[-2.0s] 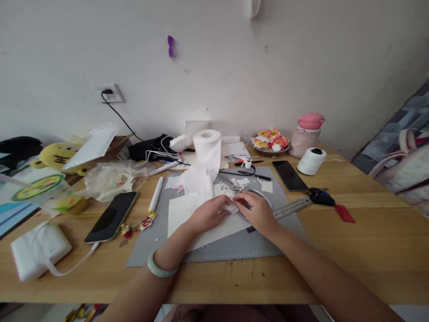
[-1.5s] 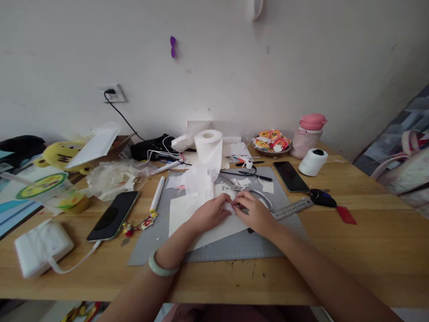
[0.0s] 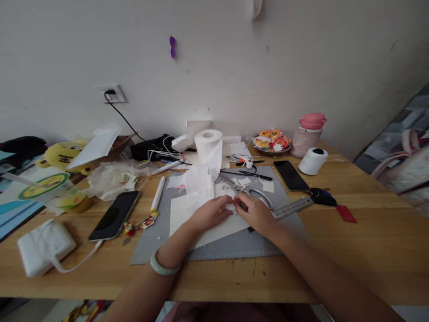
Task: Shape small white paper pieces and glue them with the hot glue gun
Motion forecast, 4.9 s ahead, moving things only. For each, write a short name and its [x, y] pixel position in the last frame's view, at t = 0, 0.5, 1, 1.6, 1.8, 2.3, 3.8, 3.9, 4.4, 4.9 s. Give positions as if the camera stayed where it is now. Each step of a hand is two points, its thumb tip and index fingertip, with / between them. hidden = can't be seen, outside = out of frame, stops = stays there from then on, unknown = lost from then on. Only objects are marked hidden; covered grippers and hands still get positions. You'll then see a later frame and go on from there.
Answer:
small white paper piece: [231, 208] [230, 209] [229, 210] [231, 200] [231, 201] [231, 200] [224, 210] [225, 210] [231, 207] [231, 207]
left hand: [229, 212]/[233, 207] [231, 206]/[231, 204] [230, 203]/[231, 202] [232, 203]/[231, 196] [231, 201]/[231, 200] [229, 196]/[231, 197] [214, 194]/[213, 191] [220, 193]/[219, 192] [233, 201]/[234, 206] [233, 202]/[234, 208]
right hand: [237, 205]/[234, 206] [237, 205]/[233, 205] [233, 206]/[230, 207] [234, 203]/[233, 202] [235, 203]/[235, 206] [236, 200]/[235, 199] [234, 208]/[231, 207] [233, 208]/[231, 207] [233, 200]/[235, 203] [247, 188]/[249, 191]

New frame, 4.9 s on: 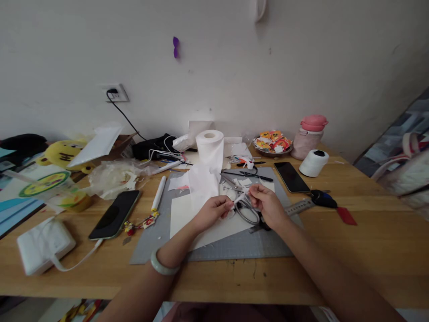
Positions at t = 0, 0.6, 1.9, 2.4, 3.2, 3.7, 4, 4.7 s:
left hand: [234, 202]/[234, 209] [231, 200]/[232, 203] [225, 192]/[228, 196] [224, 191]/[224, 191] [227, 197]/[232, 194] [231, 201]/[240, 193] [235, 209]/[243, 194] [235, 202]/[239, 205]
right hand: [248, 189]/[250, 192] [270, 176]/[269, 177] [293, 175]/[295, 178] [282, 177]/[281, 182] [265, 178]/[258, 178] [234, 203]/[234, 203] [232, 203]/[233, 201] [235, 198]/[236, 204]

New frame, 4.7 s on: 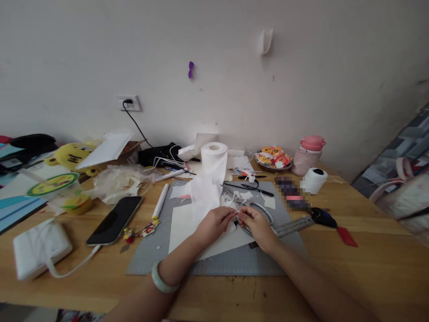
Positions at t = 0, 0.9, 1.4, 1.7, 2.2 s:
small white paper piece: [234, 220] [235, 214] [234, 211] [233, 209] [237, 221]
left hand: [237, 215]/[240, 217] [237, 213]/[238, 219] [232, 207]/[233, 210] [229, 207]/[229, 210] [236, 214]/[239, 214]

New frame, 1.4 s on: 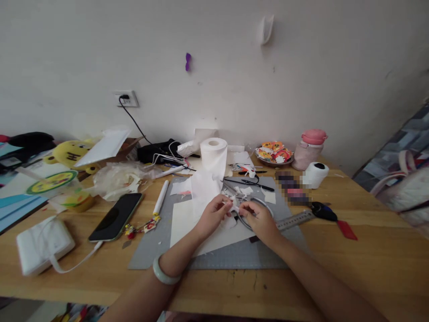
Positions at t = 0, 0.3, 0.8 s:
small white paper piece: [234, 207] [234, 205] [237, 216]

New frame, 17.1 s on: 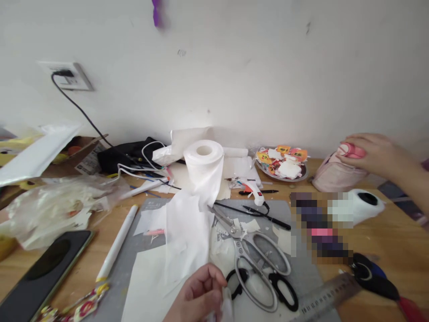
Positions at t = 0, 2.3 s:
small white paper piece: [225, 306] [223, 278]
pink water bottle: [338, 168] [318, 176]
left hand: [226, 292]/[224, 285] [225, 285]/[216, 280]

